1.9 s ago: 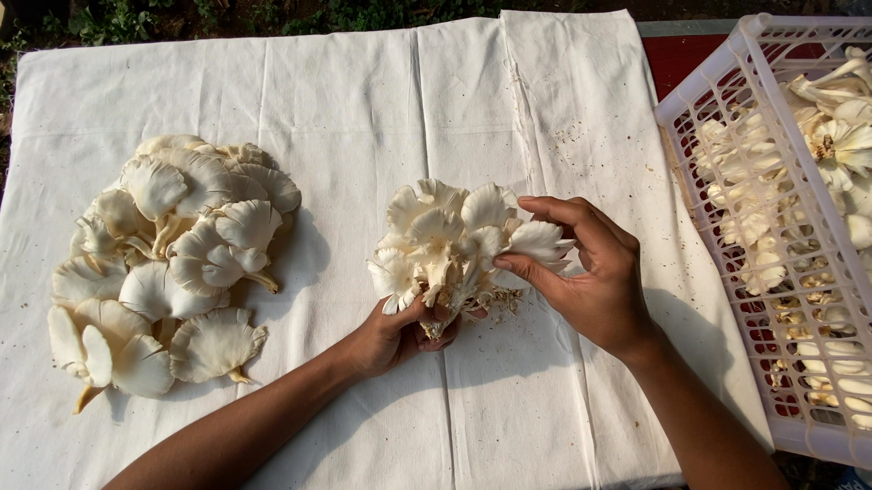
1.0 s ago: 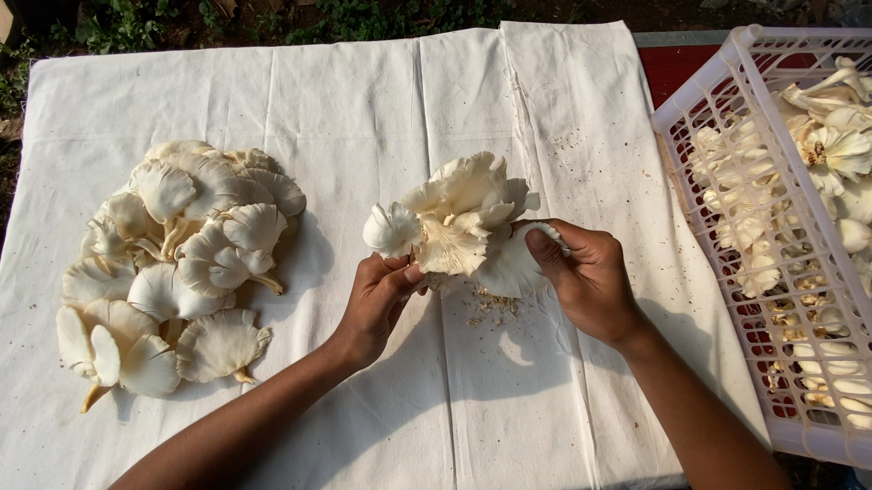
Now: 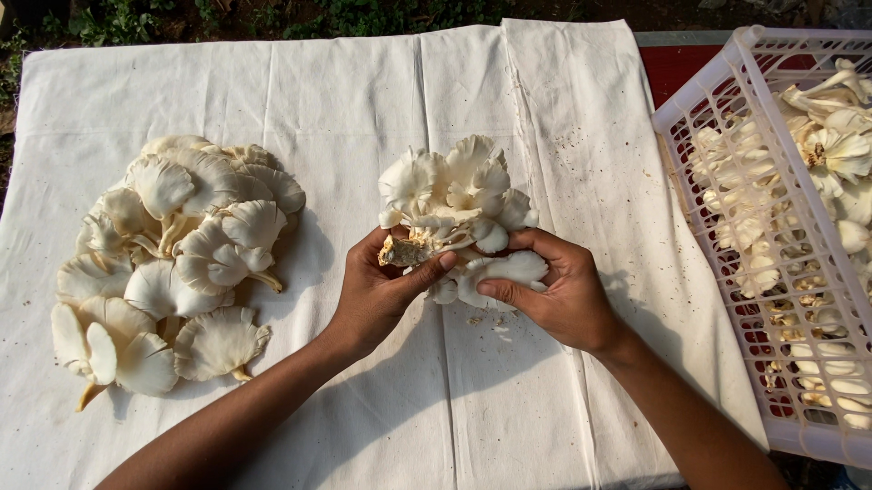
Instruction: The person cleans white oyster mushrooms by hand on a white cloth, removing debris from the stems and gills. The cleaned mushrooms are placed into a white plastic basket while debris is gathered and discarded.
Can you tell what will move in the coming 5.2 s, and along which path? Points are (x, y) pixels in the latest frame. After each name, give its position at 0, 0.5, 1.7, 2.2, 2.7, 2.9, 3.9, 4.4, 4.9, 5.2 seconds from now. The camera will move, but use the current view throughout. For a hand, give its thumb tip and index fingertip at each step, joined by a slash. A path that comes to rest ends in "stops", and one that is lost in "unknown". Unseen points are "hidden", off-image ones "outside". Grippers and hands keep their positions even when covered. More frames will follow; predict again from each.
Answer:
white oyster mushroom cluster: (461, 222) (455, 222) (452, 220) (449, 232) (451, 232) (445, 228) (452, 231) (449, 234) (467, 257) (472, 269)
left hand: (464, 257)/(425, 260) (445, 253)/(417, 250) (446, 256)/(417, 256) (439, 265)/(400, 235) (434, 269)/(401, 250) (433, 265)/(398, 250) (436, 267)/(402, 254) (444, 280)/(402, 250) (454, 294)/(415, 263) (455, 316)/(427, 281)
right hand: (479, 288)/(486, 252) (511, 269)/(489, 243) (474, 288)/(492, 228) (490, 273)/(504, 231) (469, 306)/(501, 221) (476, 282)/(495, 225) (496, 293)/(500, 228) (475, 278)/(490, 236) (493, 275)/(518, 240) (493, 290)/(512, 252)

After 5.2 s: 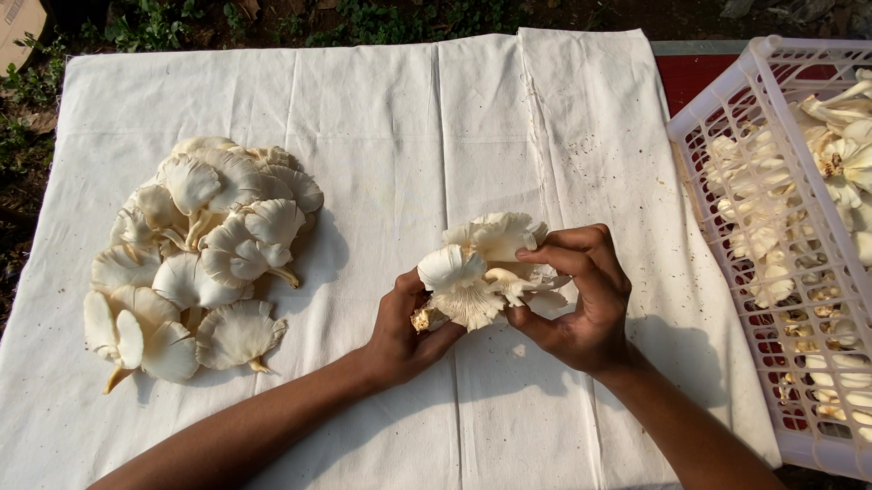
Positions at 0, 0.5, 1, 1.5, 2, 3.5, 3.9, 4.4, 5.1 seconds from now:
white oyster mushroom cluster: (484, 269) (488, 266) (494, 261) (457, 216) (448, 237) (454, 260) (443, 257) (457, 260) (459, 271)
left hand: (465, 315)/(439, 280) (475, 307)/(449, 270) (471, 301)/(441, 267) (442, 240)/(412, 210) (431, 253)/(411, 232) (439, 268)/(407, 241) (419, 281)/(399, 253) (434, 261)/(410, 237) (438, 262)/(401, 242)
right hand: (504, 290)/(523, 252) (535, 255)/(520, 263) (557, 241)/(536, 265) (511, 211)/(486, 223) (485, 234)/(496, 218) (463, 270)/(480, 269) (447, 283)/(469, 265) (461, 263)/(477, 255) (477, 259)/(502, 286)

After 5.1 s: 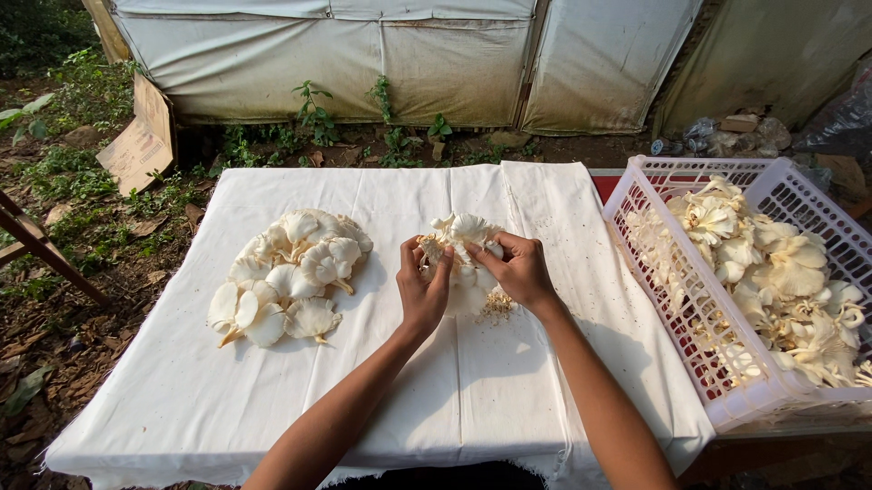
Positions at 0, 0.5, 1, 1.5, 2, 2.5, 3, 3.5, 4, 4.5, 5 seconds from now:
white oyster mushroom cluster: (462, 256) (463, 268) (466, 271) (465, 277) (467, 261) (456, 261) (460, 275) (447, 266) (457, 275) stops
left hand: (450, 248)/(430, 240) (452, 250)/(436, 243) (460, 248)/(453, 244) (463, 256)/(465, 247) (462, 253)/(458, 232) (453, 248)/(449, 234) (452, 248)/(455, 246) (443, 240)/(444, 241) (477, 268)/(464, 248) (466, 256)/(450, 253) (459, 250)/(446, 248)
right hand: (472, 247)/(487, 265) (480, 248)/(482, 255) (492, 237)/(491, 259) (481, 247)/(494, 220) (474, 252)/(482, 227) (472, 257)/(481, 235) (488, 240)/(488, 228) (476, 271)/(479, 245) (472, 259)/(478, 247) (479, 287)/(469, 244) (475, 275)/(465, 266)

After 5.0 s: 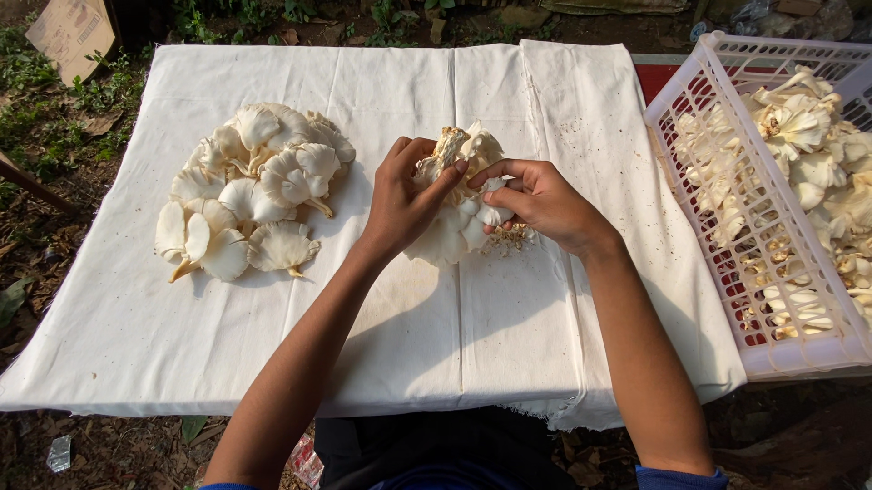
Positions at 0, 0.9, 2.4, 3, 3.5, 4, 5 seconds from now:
left hand: (463, 162)/(445, 157) (462, 162)/(447, 160) (447, 150)/(435, 155) (457, 159)/(448, 165) (449, 153)/(437, 156) (452, 150)/(439, 145) (440, 143)/(438, 151)
right hand: (483, 197)/(469, 183) (466, 191)/(473, 182) (502, 194)/(492, 201) (483, 201)/(486, 198) (500, 207)/(486, 182) (487, 188)/(474, 160) (481, 190)/(493, 146)

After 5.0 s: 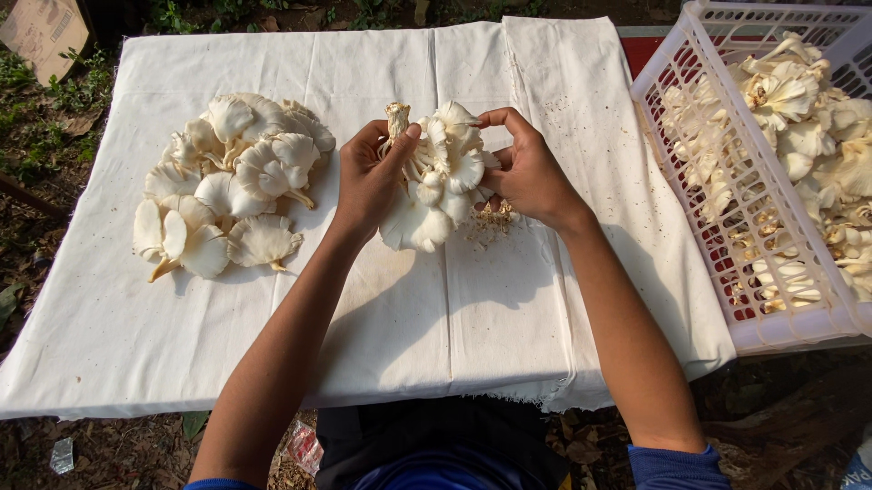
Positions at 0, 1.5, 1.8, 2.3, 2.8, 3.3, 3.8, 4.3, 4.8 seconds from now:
left hand: (417, 127)/(417, 135) (426, 132)/(418, 138) (414, 126)/(407, 133) (425, 138)/(416, 142) (405, 129)/(397, 142) (409, 129)/(401, 142) (398, 124)/(399, 141) (403, 124)/(398, 138) (407, 127)/(402, 137)
right hand: (462, 174)/(473, 127) (484, 199)/(470, 143) (498, 199)/(468, 147) (469, 175)/(463, 137) (498, 153)/(502, 163) (441, 190)/(454, 193) (437, 177)/(440, 168) (439, 206)/(447, 178) (439, 196)/(433, 172)

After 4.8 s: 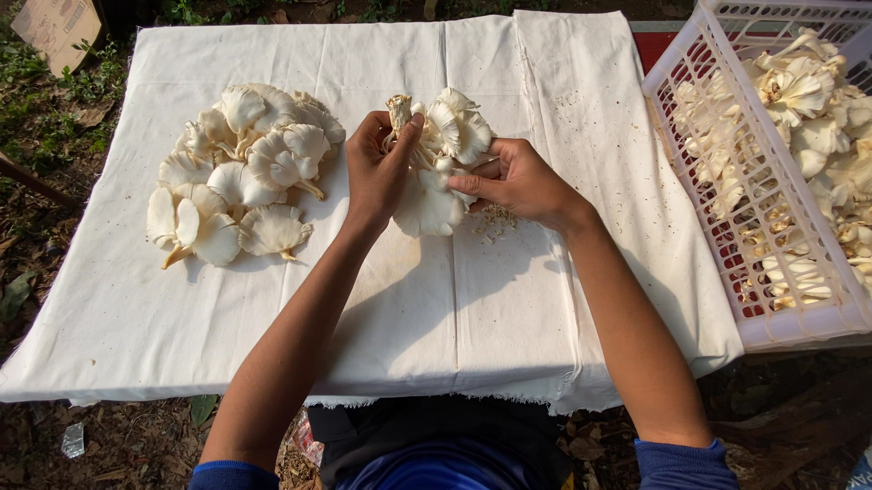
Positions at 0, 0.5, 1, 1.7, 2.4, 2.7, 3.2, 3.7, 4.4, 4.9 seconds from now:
left hand: (419, 117)/(413, 128) (411, 114)/(408, 127) (418, 114)/(410, 124) (423, 121)/(410, 128) (437, 128)/(419, 132) (430, 125)/(414, 131) (434, 128)/(419, 128) (425, 122)/(416, 123) stops
right hand: (449, 187)/(443, 163) (453, 205)/(452, 170) (466, 200)/(451, 170) (456, 183)/(454, 169) (445, 160)/(444, 156) (445, 164)/(442, 161) (467, 144)/(474, 151) (461, 178)/(465, 127) (465, 166)/(467, 132) (470, 169)/(467, 124)

